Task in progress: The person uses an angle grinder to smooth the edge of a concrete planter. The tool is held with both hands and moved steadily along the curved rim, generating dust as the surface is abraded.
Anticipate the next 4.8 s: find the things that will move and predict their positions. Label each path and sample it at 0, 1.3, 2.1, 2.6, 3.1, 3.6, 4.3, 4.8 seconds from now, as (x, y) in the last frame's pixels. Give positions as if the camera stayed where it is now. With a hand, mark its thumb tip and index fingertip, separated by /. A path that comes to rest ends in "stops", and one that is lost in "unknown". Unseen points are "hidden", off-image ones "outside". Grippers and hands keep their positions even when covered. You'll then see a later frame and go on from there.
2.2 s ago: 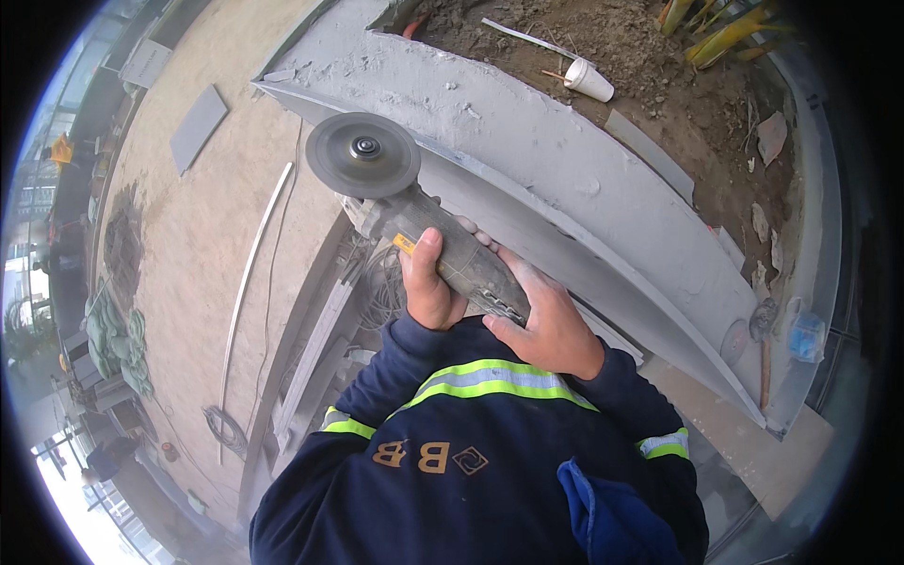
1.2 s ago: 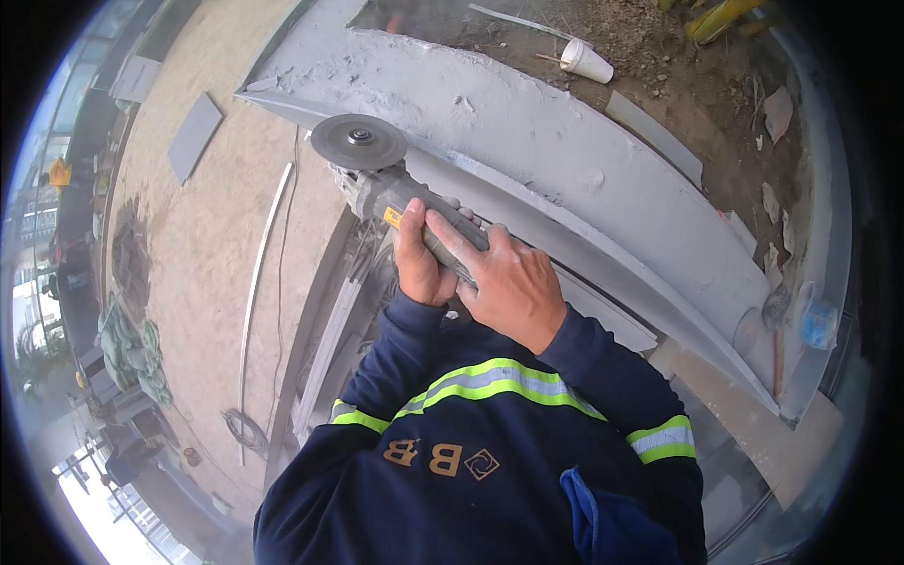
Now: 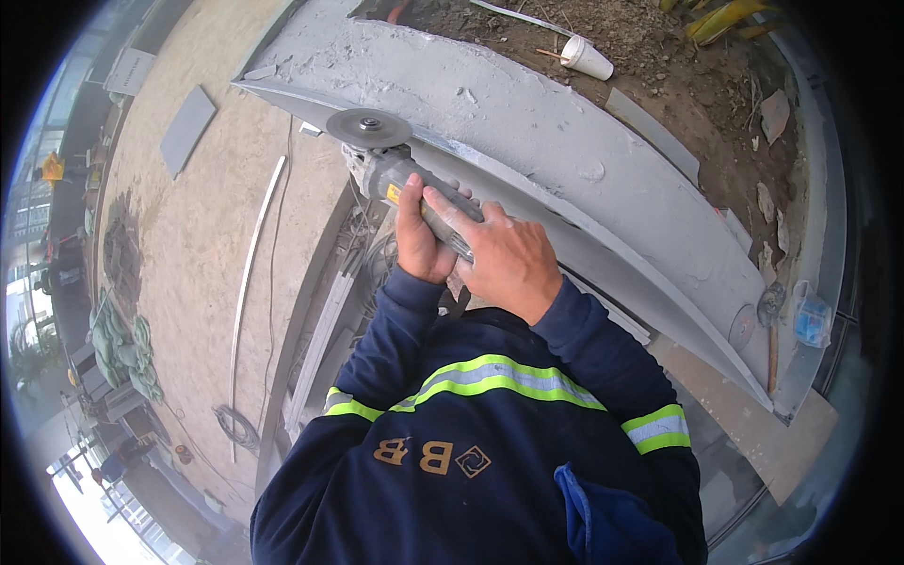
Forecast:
grey angle grinder: (404, 179) (441, 197) (440, 192) (453, 213) (459, 217) (449, 193) (450, 195) (461, 216)
left hand: (407, 178)/(440, 179) (450, 199)/(476, 197) (451, 195)/(479, 195) (463, 212)/(492, 213) (469, 215)/(498, 214) (457, 192)/(487, 192) (457, 195)/(487, 197) (467, 217)/(502, 220)
right hand: (465, 256)/(433, 191) (508, 280)/(476, 216) (505, 274)/(477, 210) (522, 295)/(491, 230) (529, 299)/(496, 233) (515, 278)/(484, 207) (515, 277)/(484, 210) (533, 300)/(501, 232)

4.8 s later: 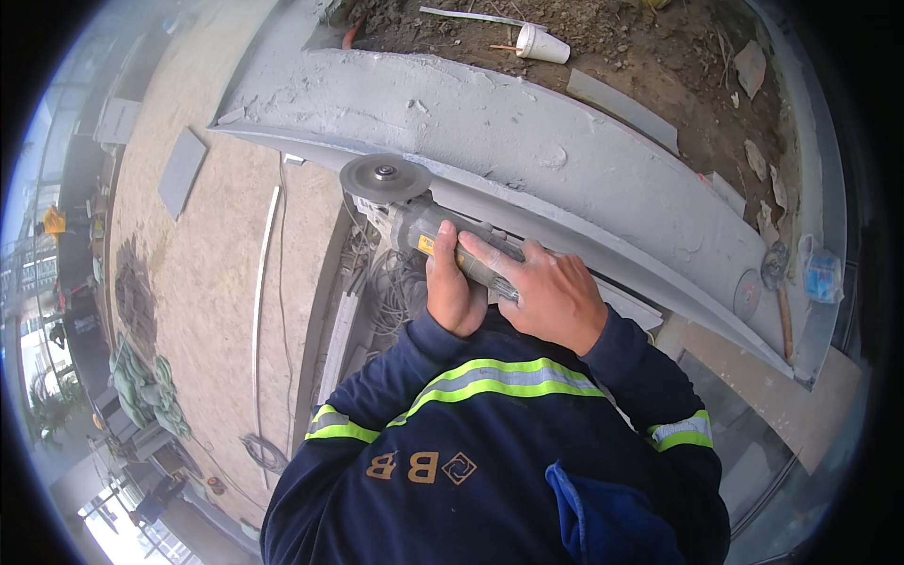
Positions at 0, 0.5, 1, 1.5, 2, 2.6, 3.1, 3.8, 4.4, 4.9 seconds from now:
grey angle grinder: (429, 225) (428, 219) (422, 209) (436, 228) (435, 226) (430, 217) (432, 218) (442, 225) (451, 234) (439, 220)
left hand: (435, 224)/(474, 221) (443, 235)/(467, 217) (439, 223)/(463, 209) (452, 243)/(477, 227) (449, 239)/(473, 223) (446, 231)/(470, 217) (450, 232)/(475, 220) (461, 238)/(484, 223) (469, 249)/(493, 235) (457, 232)/(481, 220)
right hand: (512, 297)/(466, 234) (501, 294)/(463, 225) (494, 284)/(457, 216) (514, 300)/(472, 235) (508, 302)/(470, 232) (507, 288)/(464, 223) (509, 289)/(467, 224) (512, 299)/(479, 231) (525, 307)/(488, 241) (513, 293)/(477, 228)

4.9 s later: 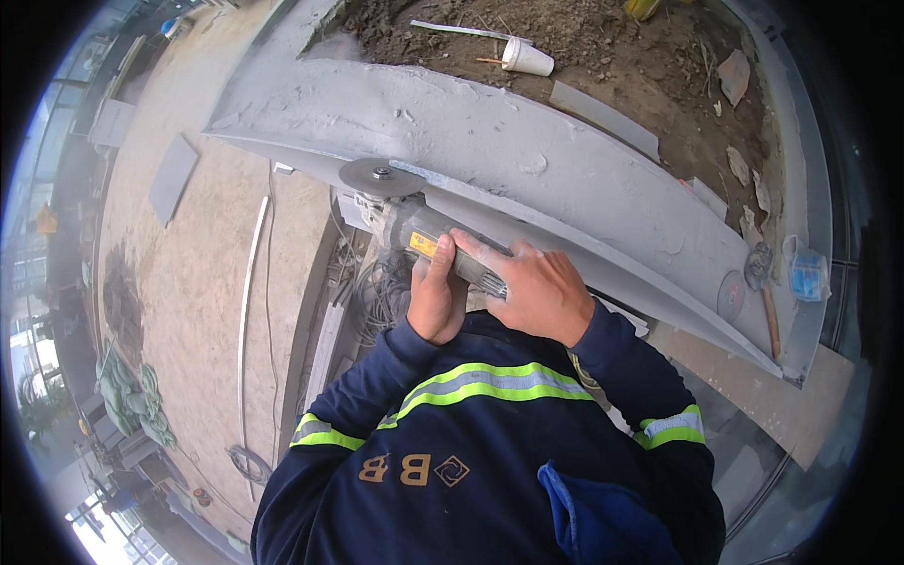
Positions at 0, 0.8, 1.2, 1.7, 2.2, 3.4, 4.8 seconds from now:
left hand: (439, 237)/(464, 226) (449, 240)/(471, 229) (453, 246)/(477, 235) (451, 242)/(472, 228) (447, 235)/(468, 216) (448, 221)/(471, 211) (440, 218)/(458, 206)
right hand: (494, 297)/(458, 232) (504, 299)/(465, 234) (507, 306)/(472, 238) (504, 302)/(471, 236) (513, 292)/(472, 232) (505, 284)/(465, 219) (499, 279)/(463, 218)

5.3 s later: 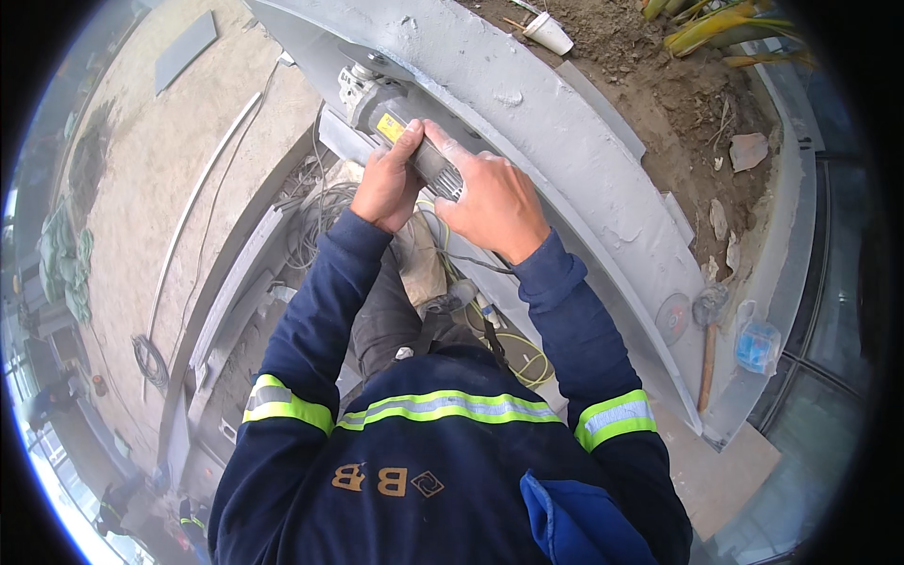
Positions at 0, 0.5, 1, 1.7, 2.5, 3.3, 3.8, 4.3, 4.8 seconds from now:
grey angle grinder: (394, 120) (402, 133) (390, 114) (393, 113) (396, 115) (400, 127) (403, 123) (421, 148) (401, 121)
left hand: (411, 123)/(430, 121) (422, 133)/(439, 132) (407, 118)/(426, 117) (408, 118)/(428, 119) (410, 119)/(429, 119) (420, 131)/(438, 133) (420, 129)/(437, 128) (440, 156)/(456, 152) (418, 126)/(438, 125)
right hand: (436, 202)/(432, 125) (445, 212)/(439, 133) (434, 190)/(426, 115) (442, 192)/(431, 116) (440, 192)/(429, 116) (447, 207)/(438, 130) (447, 203)/(441, 125) (468, 235)/(459, 153) (448, 205)/(438, 125)

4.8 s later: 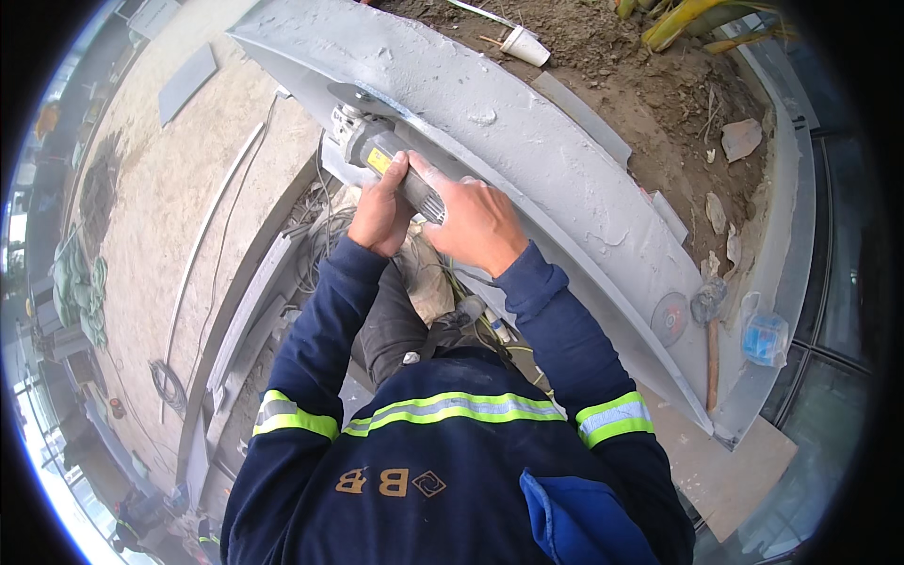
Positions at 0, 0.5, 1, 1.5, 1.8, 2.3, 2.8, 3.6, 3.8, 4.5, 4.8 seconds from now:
grey angle grinder: (383, 151) (395, 161) (408, 181) (385, 148) (410, 179) (398, 162) (392, 157) (386, 155) (419, 164) (438, 148) (431, 147)
left hand: (399, 155)/(419, 152) (410, 167)/(428, 163) (422, 187)/(442, 181) (397, 153)/(419, 150) (422, 186)/(443, 181) (412, 170)/(432, 166) (404, 162)/(425, 158) (407, 159)/(426, 158) (453, 167)/(460, 166) (476, 153)/(466, 162) (469, 149)/(457, 154)
right hand: (432, 227)/(416, 153) (445, 237)/(429, 162) (461, 261)/(443, 184) (433, 224)/(419, 151) (461, 261)/(444, 183) (447, 242)/(431, 165) (441, 234)/(426, 158) (448, 229)/(430, 155) (471, 238)/(456, 167) (482, 226)/(468, 160) (475, 223)/(460, 157)

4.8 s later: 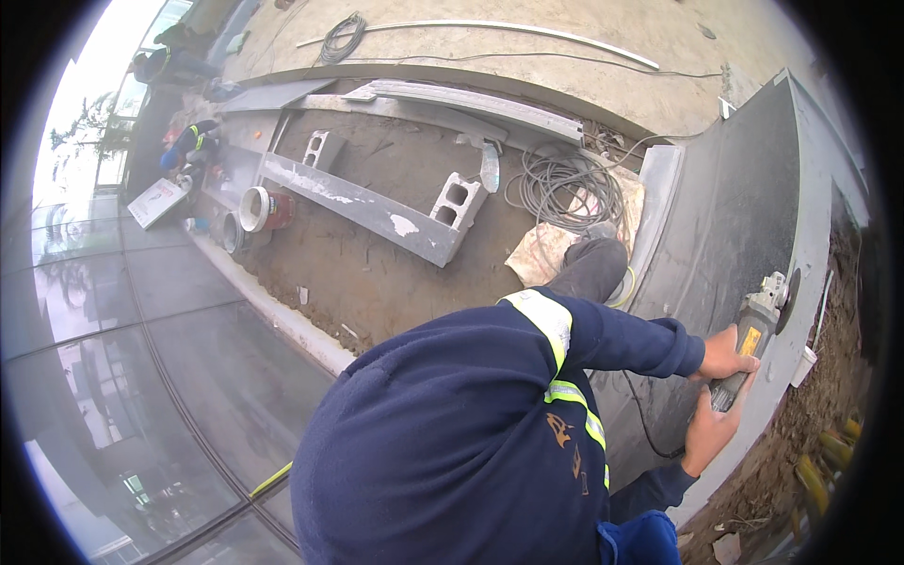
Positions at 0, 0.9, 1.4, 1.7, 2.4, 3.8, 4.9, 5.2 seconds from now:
grey angle grinder: (756, 332) (751, 317) (745, 331) (743, 333) (739, 341) (734, 352) (747, 332) (731, 358)
left hand: (755, 366)/(741, 341) (750, 332)/(740, 344) (742, 342)/(732, 357) (741, 345)/(731, 360) (739, 356)/(727, 366) (734, 364)/(723, 375) (744, 344)/(733, 358) (730, 370)/(717, 382)
right hand: (711, 389)/(756, 367) (702, 374)/(750, 352) (694, 388)/(744, 363) (687, 389)/(741, 363) (687, 398)/(738, 375) (681, 407)/(733, 384) (691, 390)/(743, 366) (675, 415)/(729, 391)

